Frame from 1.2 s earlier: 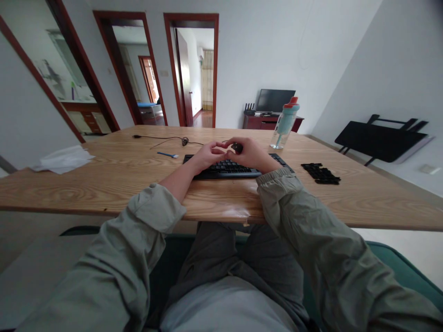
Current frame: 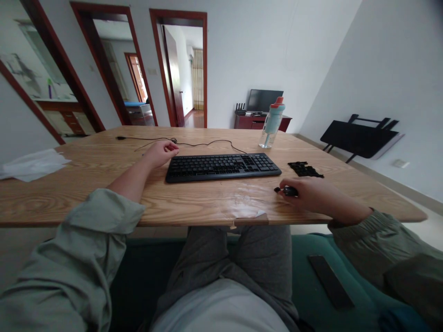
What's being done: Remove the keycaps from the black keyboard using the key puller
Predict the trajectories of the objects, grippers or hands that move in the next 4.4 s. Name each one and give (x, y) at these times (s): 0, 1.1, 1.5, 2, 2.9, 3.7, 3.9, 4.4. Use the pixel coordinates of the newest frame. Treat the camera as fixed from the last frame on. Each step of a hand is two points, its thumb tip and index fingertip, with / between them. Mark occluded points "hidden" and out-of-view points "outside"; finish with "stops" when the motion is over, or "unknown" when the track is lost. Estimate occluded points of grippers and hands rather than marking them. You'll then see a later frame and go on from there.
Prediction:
black-handled key puller: (290, 191) (339, 178) (336, 170) (251, 138) (228, 150) (232, 154) (230, 157) (222, 153)
black keycap: (277, 190) (325, 181) (322, 179) hidden hidden hidden hidden hidden
left hand: (180, 152)/(179, 152) (182, 154)/(180, 155) (181, 154)/(179, 154) (186, 156)/(185, 157) (214, 164)/(216, 156) (215, 159)/(214, 157) (214, 154)/(211, 153) (220, 162)/(223, 150)
right hand: (282, 195)/(280, 191) (329, 182)/(330, 181) (324, 175)/(328, 175) (250, 125)/(258, 137) (237, 136)/(232, 144) (239, 134)/(235, 146) (235, 139)/(232, 149) (228, 144)/(227, 149)

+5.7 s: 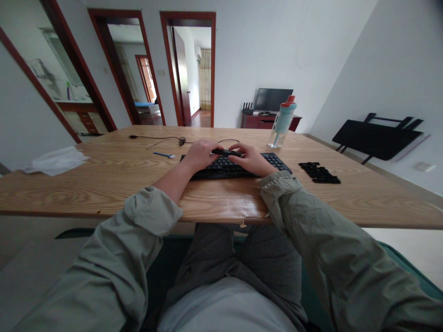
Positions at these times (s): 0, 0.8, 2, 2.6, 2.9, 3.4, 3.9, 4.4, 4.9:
black-handled key puller: (226, 152) (229, 152) (237, 151) (243, 150) (246, 149) (244, 150) (239, 148) (236, 155) (236, 166)
left hand: (219, 155)/(224, 150) (220, 154)/(223, 150) (226, 161)/(225, 158) (212, 156)/(214, 155) (214, 159)/(215, 157) (216, 164)/(216, 159) (217, 167)/(217, 164) stops
right hand: (230, 158)/(228, 151) (230, 154)/(224, 151) (232, 154)/(229, 147) (229, 153)/(233, 160) (231, 150)/(234, 157) (230, 151)/(235, 159) (227, 152)/(235, 159) (224, 160)/(230, 163) (225, 169)/(230, 169)

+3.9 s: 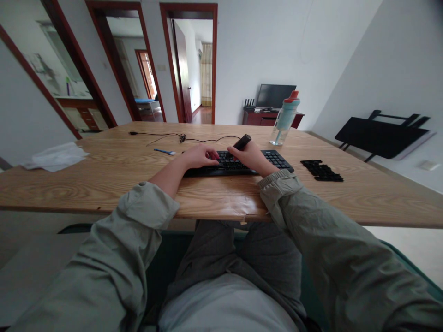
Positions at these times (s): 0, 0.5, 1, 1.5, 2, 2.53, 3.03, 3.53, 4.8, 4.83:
black-handled key puller: (240, 145) (237, 152) (237, 163) (236, 162) (237, 161) (232, 158) (236, 156) (236, 157) (237, 164) (238, 163)
right hand: (228, 148)/(236, 156) (225, 157)/(231, 160) (226, 165)/(231, 166) (224, 164)/(231, 164) (225, 163)/(232, 164) (221, 159)/(227, 160) (222, 159)/(230, 159) (222, 159)/(228, 158) (227, 171)/(227, 167) (228, 171)/(228, 167)

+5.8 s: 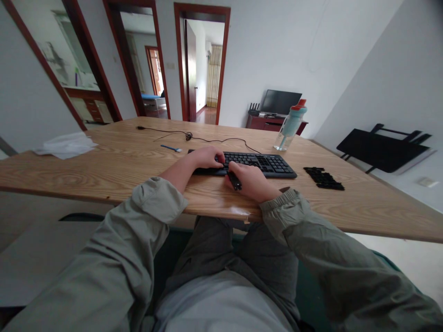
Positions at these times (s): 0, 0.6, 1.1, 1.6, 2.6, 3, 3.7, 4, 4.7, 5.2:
black-handled key puller: (234, 180) (237, 179) (233, 177) (234, 174) (237, 171) (239, 171) (239, 172) (238, 171) (238, 156) (236, 147)
left hand: (220, 166)/(222, 166) (220, 168)/(223, 167) (221, 168)/(223, 167) (222, 170)/(223, 166) (229, 171)/(236, 169) (229, 169)/(239, 169) (232, 167)/(240, 170) (228, 155)/(235, 152) (220, 162)/(224, 163) (221, 165)/(224, 165)
right hand: (228, 177)/(229, 172) (229, 177)/(232, 174) (226, 175)/(229, 171) (226, 173)/(230, 171) (227, 173)/(230, 156) (227, 171)/(230, 154) (227, 171)/(230, 153) (229, 171)/(233, 148) (226, 163)/(229, 166) (224, 158)/(230, 159)

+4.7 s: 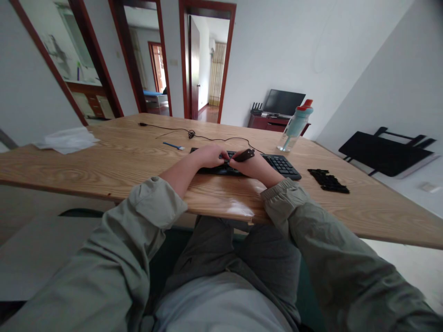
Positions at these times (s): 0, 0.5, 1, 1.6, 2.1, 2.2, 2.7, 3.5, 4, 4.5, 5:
black-handled key puller: (242, 156) (241, 146) (240, 142) (240, 144) (240, 141) (240, 140) (241, 143) (238, 139) stops
left hand: (224, 161)/(228, 162) (224, 164)/(227, 164) (225, 164)/(228, 164) (224, 165)/(226, 165) (227, 161)/(229, 161) (227, 161)/(228, 162) (228, 160)/(227, 163) (227, 157)/(230, 155) (227, 158)/(230, 158) (227, 170)/(228, 164) (227, 170)/(229, 165)
right hand: (230, 162)/(232, 166) (227, 157)/(234, 158) (226, 155)/(232, 158) (226, 158)/(229, 158) (226, 149)/(229, 159) (226, 148)/(230, 156) (233, 135)/(239, 147) (227, 143)/(229, 150) (226, 140)/(230, 147) (225, 137)/(228, 146) (228, 141)/(231, 148)

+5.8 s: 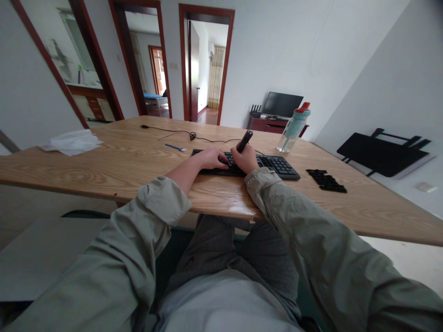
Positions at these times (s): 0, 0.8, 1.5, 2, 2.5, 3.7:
black-handled key puller: (243, 143) (243, 143) (242, 147) (246, 148) (247, 149) (256, 158)
left hand: (226, 168)/(230, 166) (229, 166)/(229, 165) (228, 165)/(229, 165) (229, 165)/(231, 164) (231, 164)/(232, 164) (218, 157)/(221, 156)
right hand: (233, 149)/(237, 154) (231, 151)/(235, 155) (229, 159)/(234, 162) (229, 158)/(233, 163) (231, 158)/(234, 163) (253, 157)/(250, 151)

